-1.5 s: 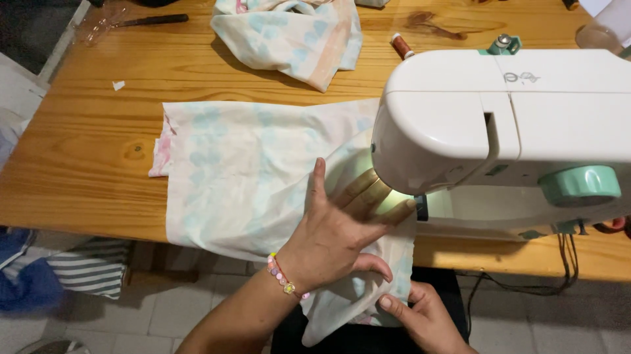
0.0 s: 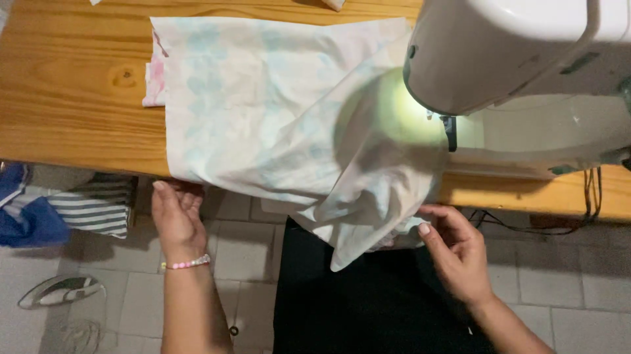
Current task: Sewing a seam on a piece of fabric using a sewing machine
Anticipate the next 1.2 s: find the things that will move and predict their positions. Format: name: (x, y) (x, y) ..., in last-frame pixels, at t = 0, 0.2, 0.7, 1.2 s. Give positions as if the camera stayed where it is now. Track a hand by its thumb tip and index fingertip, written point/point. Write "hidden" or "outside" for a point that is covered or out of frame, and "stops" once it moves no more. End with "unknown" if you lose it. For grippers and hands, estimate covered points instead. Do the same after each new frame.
pastel patterned fabric piece: (301, 128) (300, 127) (290, 139) (289, 142)
left hand: (154, 184)/(172, 192) (177, 186)/(196, 198) (127, 165)/(138, 174) (123, 89)/(152, 99)
right hand: (423, 225)/(419, 215) (414, 229)/(412, 212) (413, 242)/(407, 231) (410, 234)/(421, 253)

